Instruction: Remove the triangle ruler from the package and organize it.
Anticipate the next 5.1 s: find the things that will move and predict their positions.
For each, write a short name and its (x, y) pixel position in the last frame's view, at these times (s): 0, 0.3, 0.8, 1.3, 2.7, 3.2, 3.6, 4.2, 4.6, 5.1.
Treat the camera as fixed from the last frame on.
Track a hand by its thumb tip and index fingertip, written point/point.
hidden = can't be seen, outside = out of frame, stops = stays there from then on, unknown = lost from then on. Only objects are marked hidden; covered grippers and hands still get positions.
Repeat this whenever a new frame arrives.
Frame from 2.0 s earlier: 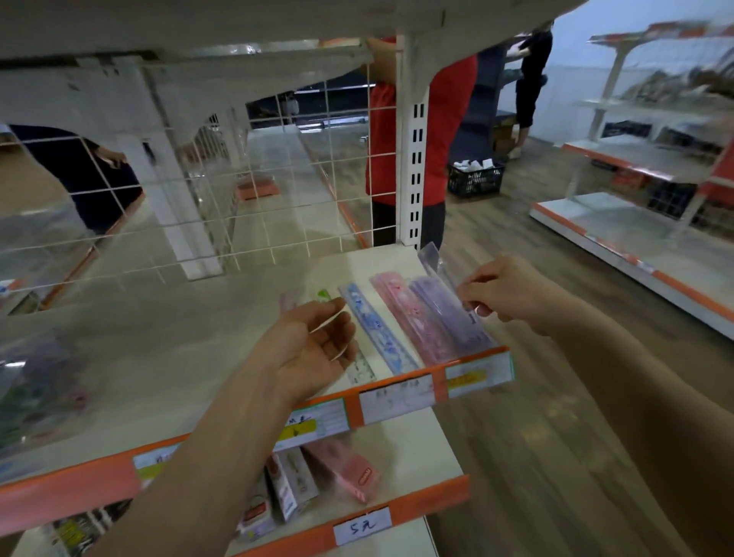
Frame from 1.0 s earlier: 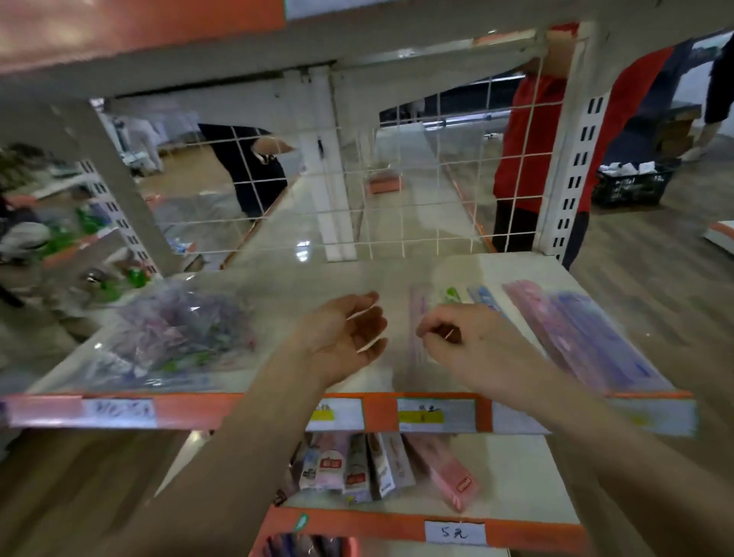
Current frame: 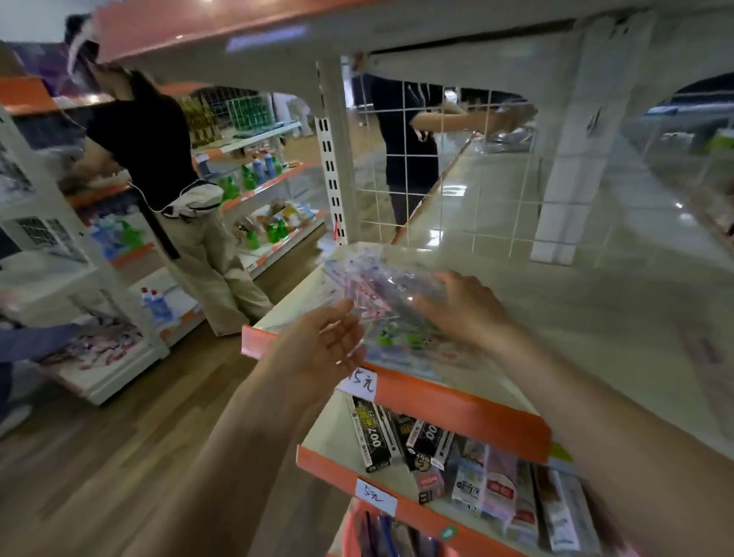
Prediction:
clear plastic bag of rulers: (384, 308) (351, 300) (365, 306) (361, 312) (389, 315) stops
clear purple triangle ruler: hidden hidden hidden hidden hidden hidden hidden (447, 270) (464, 257) (465, 248)
green-patterned triangle ruler: hidden hidden hidden hidden (418, 282) (392, 296) (347, 288) (369, 292) (366, 287) (373, 302)
left hand: (354, 311)/(361, 309) (317, 276)/(323, 269) (360, 276)/(324, 249) (403, 265)/(379, 248) (388, 226)/(395, 243) (415, 266)/(418, 266) (362, 257)/(374, 254) (382, 260)/(398, 257) (386, 253)/(398, 253) (399, 266)/(412, 266)
right hand: (408, 292)/(433, 274) (393, 322)/(404, 306) (382, 291)/(420, 293) (376, 299)/(400, 297) (425, 258)/(423, 252) (477, 272)/(478, 280) (437, 281)/(445, 268) (447, 263)/(476, 260) (472, 251)/(497, 251) (477, 247)/(492, 256)

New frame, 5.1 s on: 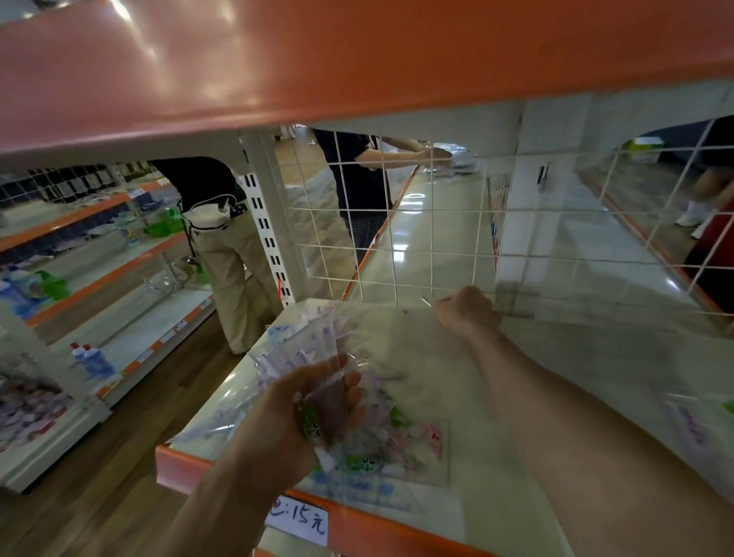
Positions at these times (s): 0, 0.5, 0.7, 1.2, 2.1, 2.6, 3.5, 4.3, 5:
clear purple triangle ruler: (422, 308) (506, 306) (550, 300) (581, 349) (567, 364) stops
clear purple triangle ruler: hidden hidden hidden hidden hidden (500, 377) (513, 374) (568, 357) (567, 362)
green-patterned triangle ruler: (314, 416) (428, 385) (468, 381) (450, 398) (466, 391) (467, 395) (454, 388) (445, 376) (455, 382)
left hand: (343, 366)/(361, 358) (457, 329)/(470, 333) (507, 326)/(514, 327) (474, 359)/(494, 357) (483, 336)/(491, 336) (494, 368)/(509, 356) (478, 354)/(487, 344) (467, 343)/(482, 340) (468, 344)/(496, 349)
right hand: (435, 302)/(452, 307) (541, 325)/(524, 304) (586, 322)/(574, 308) (581, 360)/(594, 362) (525, 379)/(525, 398) (511, 398)/(510, 409) (538, 402)/(539, 371) (584, 362)/(597, 369) (571, 357)/(579, 356)

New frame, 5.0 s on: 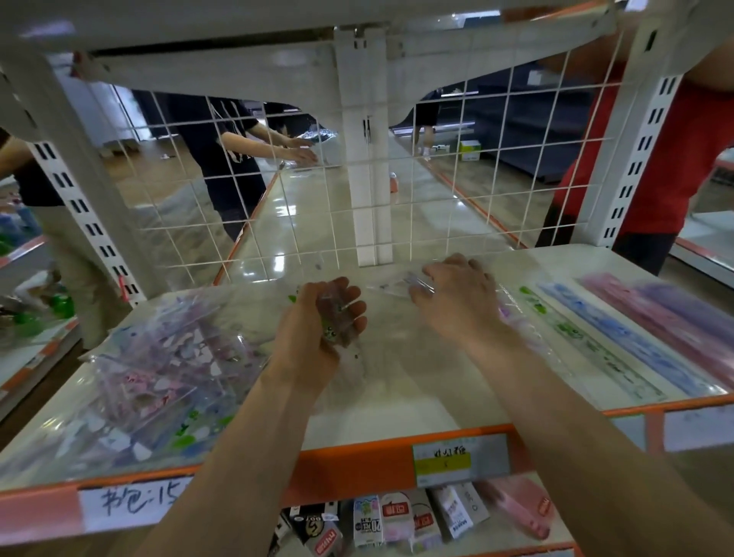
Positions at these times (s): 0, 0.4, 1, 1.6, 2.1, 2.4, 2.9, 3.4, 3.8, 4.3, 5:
green-patterned triangle ruler: (325, 322) (328, 313) (354, 280) (381, 303) (412, 326) (408, 330) (401, 329) stops
clear purple triangle ruler: hidden hidden hidden (325, 302) (322, 288) (340, 293) (387, 294) (402, 289) (403, 288) (411, 287) (415, 288)
left hand: (329, 282)/(354, 281) (337, 272)/(355, 272) (358, 281)/(369, 286) (325, 285)/(347, 285) (328, 280)/(349, 281) (349, 282)/(364, 283) (376, 276)/(389, 279) (369, 288)/(374, 289) (363, 293)/(357, 277) (382, 284)/(378, 273) (228, 336)/(236, 322)
right hand: (415, 277)/(424, 278) (349, 338)/(346, 336) (392, 304)/(389, 290) (400, 317)/(406, 311) (440, 326)/(445, 326) (436, 326)/(434, 321) (415, 320)/(407, 305) (424, 319)/(425, 285) (436, 300)/(436, 291) (440, 292)/(448, 302) (274, 355)/(268, 353)

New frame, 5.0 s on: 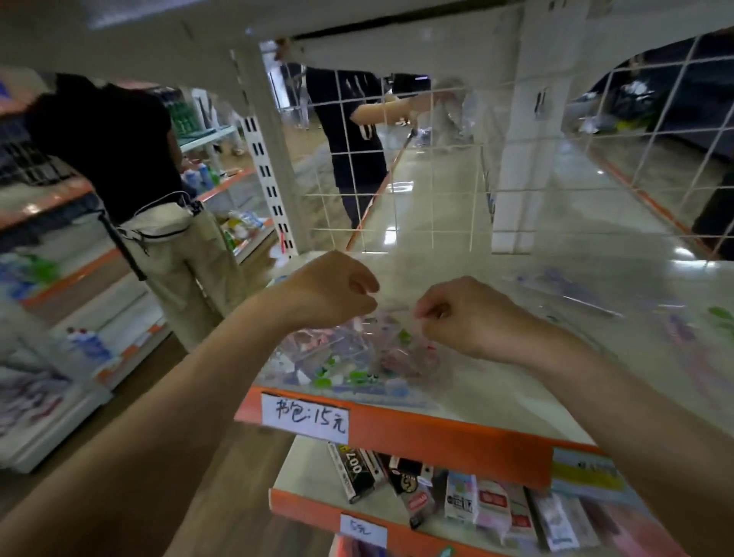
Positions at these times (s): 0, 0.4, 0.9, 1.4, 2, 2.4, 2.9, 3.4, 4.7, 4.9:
clear plastic bag of rulers: (344, 350) (316, 333) (310, 331) (313, 335) (329, 331) stops
pink-patterned triangle ruler: hidden hidden hidden (340, 323) (408, 280) (515, 279) (521, 282) (523, 303) (501, 350) (484, 348)
pink-patterned triangle ruler: hidden hidden hidden hidden (340, 279) (444, 333) (469, 356) (473, 371) (490, 370) (481, 380)
left hand: (376, 299)/(382, 288) (295, 310)/(287, 293) (300, 314)/(271, 298) (313, 313)/(274, 277) (303, 246)/(312, 242) (427, 268)/(438, 274) (462, 262)/(473, 279) (485, 289)/(492, 300) (466, 271)/(486, 273) (483, 271)/(504, 287)
right hand: (414, 324)/(408, 322) (331, 320)/(356, 303) (339, 333)/(352, 327) (361, 328)/(360, 341) (452, 293)/(448, 306) (555, 281)/(543, 289) (566, 309)/(555, 288) (547, 328)/(546, 304) (554, 358)/(520, 307) (494, 365)/(484, 353)

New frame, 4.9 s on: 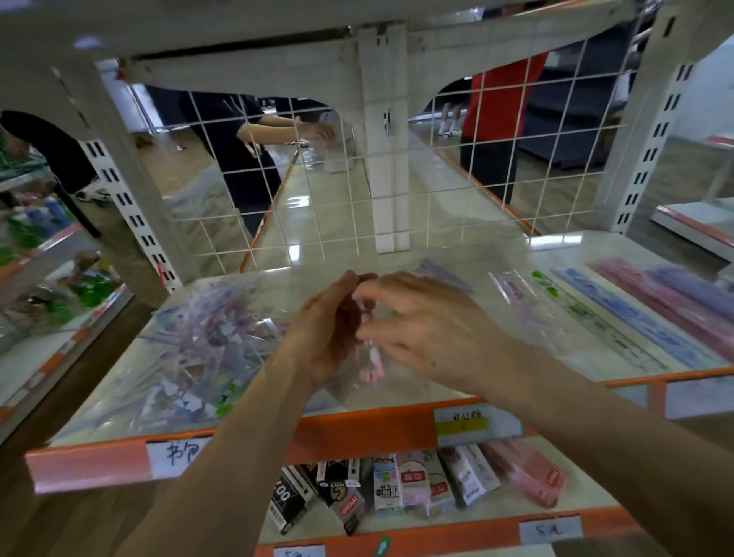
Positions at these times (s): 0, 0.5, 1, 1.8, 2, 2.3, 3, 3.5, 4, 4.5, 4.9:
clear plastic bag of rulers: (201, 356) (201, 356) (201, 356) (201, 356) (197, 360) (191, 369) (212, 360) (208, 352) stops
pink-patterned triangle ruler: (369, 339) (429, 315) (429, 352) hidden hidden hidden hidden (430, 361) stops
pink-patterned triangle ruler: (369, 368) (440, 354) (434, 357) hidden hidden hidden hidden (430, 364) stops
blue-patterned straight ruler: hidden hidden hidden hidden hidden hidden (219, 311) (242, 300) (251, 285) (387, 258) (540, 269)
pink-patterned triangle ruler: hidden hidden hidden hidden hidden hidden hidden (195, 287) (218, 299) (351, 283) (478, 276)
blue-patterned triangle ruler: hidden hidden hidden hidden hidden hidden hidden (182, 257) (204, 279) (335, 242) (474, 233)
left hand: (358, 270)/(381, 281) (409, 294)/(416, 271) (430, 360)/(423, 316) (188, 331)/(191, 315) (173, 326)/(170, 308) (223, 302)/(191, 286) (222, 294)/(199, 301) (166, 265)/(179, 272) (206, 289)/(232, 281) (351, 258)/(362, 247) (478, 245)/(496, 246)
right hand: (379, 352)/(368, 343) (430, 315)/(433, 305) (437, 365)/(450, 346) (266, 345)/(276, 320) (230, 340)/(250, 316) (215, 354)/(231, 333) (234, 327)/(251, 331) (283, 306)/(287, 314) (273, 291)/(261, 273) (406, 275)/(399, 242) (552, 289)/(558, 276)

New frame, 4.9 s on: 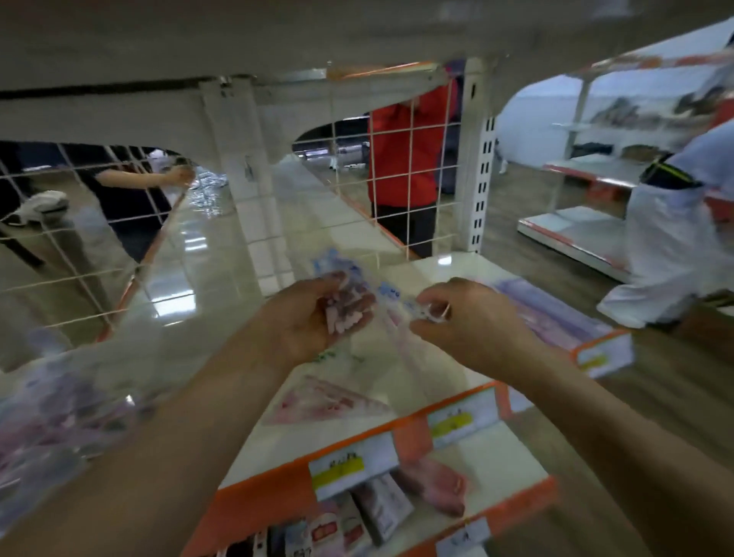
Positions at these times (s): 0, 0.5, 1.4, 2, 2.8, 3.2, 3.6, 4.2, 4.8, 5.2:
blue-patterned straight ruler: (396, 299) (476, 311) (453, 324) (453, 324) (453, 324) (453, 324) (453, 324) (453, 324) (453, 324) hidden
pink-patterned triangle ruler: (346, 312) (363, 311) (279, 317) (275, 330) (285, 341) (324, 390) (310, 404) (327, 408) stops
blue-patterned triangle ruler: (336, 271) (350, 272) (209, 334) (227, 333) (190, 325) (185, 324) (201, 320) (203, 321) (265, 284) (298, 278)
clear purple triangle ruler: hidden hidden (228, 362) (239, 376) (198, 350) (198, 348) (227, 356) (221, 347) (220, 322) (188, 327)
left hand: (342, 282)/(357, 282) (364, 281)/(380, 284) (228, 324)/(241, 320) (240, 336)/(262, 336) (230, 337)/(230, 335) (214, 328)/(225, 331) (212, 331)/(237, 328) (221, 321)/(231, 313) (233, 298)/(249, 297) (218, 314)/(228, 310)
right hand: (409, 316)/(415, 302) (503, 325)/(512, 323) (296, 309)/(285, 316) (293, 328)/(282, 321) (285, 355)/(272, 317) (326, 382)/(341, 373) (294, 405)/(287, 382) (256, 356)/(254, 368) (307, 288)/(302, 278) (337, 276)/(339, 280)

